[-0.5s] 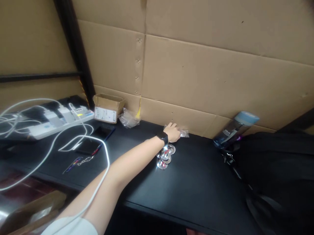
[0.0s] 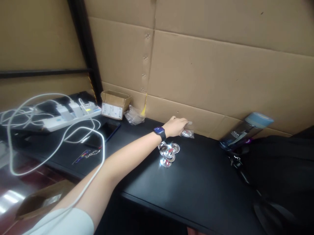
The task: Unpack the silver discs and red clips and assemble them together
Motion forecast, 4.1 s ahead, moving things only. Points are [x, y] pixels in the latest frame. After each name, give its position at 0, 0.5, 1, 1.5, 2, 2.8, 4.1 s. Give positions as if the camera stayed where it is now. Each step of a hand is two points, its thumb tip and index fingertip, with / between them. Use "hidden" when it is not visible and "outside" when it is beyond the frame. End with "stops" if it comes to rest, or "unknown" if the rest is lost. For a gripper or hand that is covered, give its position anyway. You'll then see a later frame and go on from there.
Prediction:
silver disc with red clip: [181, 129] [169, 123] [171, 137] [172, 139] [171, 144] stops
clear plastic bag: [182, 127] [169, 123] [171, 136] [172, 138] [171, 143] [172, 147] [170, 142]
left hand: [182, 129]/[189, 125] [167, 129]/[163, 112] [170, 141]/[171, 131] [171, 143]/[172, 138] [171, 137]/[171, 138] [174, 141]/[172, 143] [163, 126]/[161, 130]

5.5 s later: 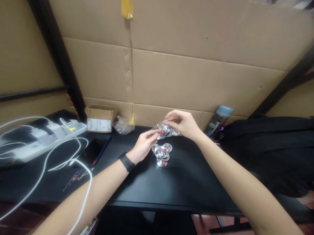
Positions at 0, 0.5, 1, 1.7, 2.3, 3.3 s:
silver disc with red clip: [164, 130] [163, 131] [161, 132] [155, 145] stops
clear plastic bag: [165, 129] [164, 127] [166, 127] [170, 131] [165, 134] [129, 122]
left hand: [159, 134]/[161, 131] [161, 137]/[161, 133] [158, 133]/[159, 133] [154, 143]/[152, 144] [161, 146]/[164, 135] [132, 129]/[129, 125]
right hand: [164, 124]/[166, 120] [163, 122]/[164, 120] [168, 119]/[170, 118] [176, 127]/[178, 127] [174, 130]/[172, 130] [175, 133]/[175, 131]

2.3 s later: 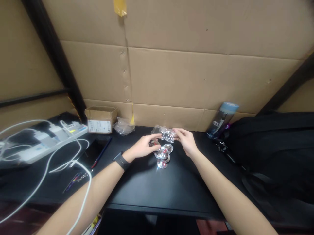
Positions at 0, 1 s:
clear plastic bag: [165, 134] [128, 123]
left hand: [161, 147]/[164, 135] [132, 130]/[129, 126]

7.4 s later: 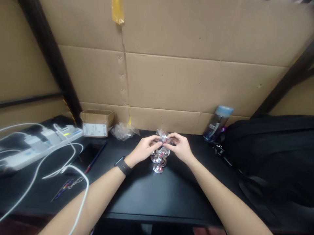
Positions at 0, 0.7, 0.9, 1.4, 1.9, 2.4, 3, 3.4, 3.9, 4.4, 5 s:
silver disc with red clip: [164, 140] [162, 141] [161, 140] [160, 139] [161, 140] [162, 141] [163, 142] [163, 142] [163, 143] [163, 147] [163, 148]
clear plastic bag: [164, 139] [162, 140] [161, 139] [160, 138] [161, 138] [162, 140] [163, 140] [163, 141] [163, 142] [163, 146] [163, 146]
left hand: [162, 144]/[164, 140] [156, 140]/[161, 140] [152, 141]/[160, 136] [157, 136]/[161, 134] [161, 141]/[160, 134] [161, 142]/[161, 134] [161, 144]/[162, 136] [159, 144]/[164, 135] [160, 145]/[163, 136] [163, 142]/[159, 145] [161, 144]/[160, 146]
right hand: [163, 146]/[167, 140] [166, 141]/[166, 135] [164, 141]/[167, 134] [163, 143]/[165, 135] [164, 145]/[165, 135] [166, 140]/[165, 138] [170, 140]/[166, 140] [168, 142]/[164, 142] [166, 142]/[163, 143] [166, 144]/[161, 144] [166, 143]/[164, 139]

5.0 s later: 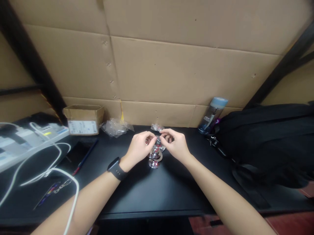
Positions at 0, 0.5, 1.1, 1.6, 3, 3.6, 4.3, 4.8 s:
silver disc with red clip: [158, 142] [159, 142] [163, 135] [160, 140] [159, 136] [156, 131] [153, 136] [153, 138]
clear plastic bag: [158, 140] [159, 140] [163, 135] [160, 138] [161, 135] [156, 129] [153, 133] [151, 130]
left hand: [156, 138]/[155, 140] [156, 139]/[156, 141] [159, 138]/[156, 141] [159, 135]/[155, 133] [158, 141]/[151, 133] [149, 132]/[146, 125] [149, 131]/[144, 123] [148, 128]/[141, 121]
right hand: [162, 138]/[159, 134] [163, 135]/[162, 136] [168, 129]/[167, 130] [166, 134]/[164, 134] [170, 127]/[170, 129] [169, 132]/[166, 130] [159, 139]/[157, 135] [158, 140]/[157, 139]

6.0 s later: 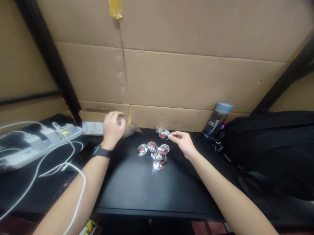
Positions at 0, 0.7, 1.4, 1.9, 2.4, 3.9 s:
silver disc with red clip: [164, 134] [160, 136] [154, 148] stops
bagged silver disc with red clip: [159, 130] [159, 130] [159, 130] [159, 130] [159, 130] [162, 136]
left hand: [124, 119]/[125, 116] [160, 140]/[160, 130] [153, 143]/[159, 144] [159, 151]/[163, 151] [158, 144]/[160, 146] [157, 134]/[158, 136]
right hand: [168, 136]/[169, 136] [166, 137]/[166, 138] [168, 145]/[167, 143] [167, 141]/[165, 139] [170, 139]/[167, 136] [168, 136]/[168, 134]

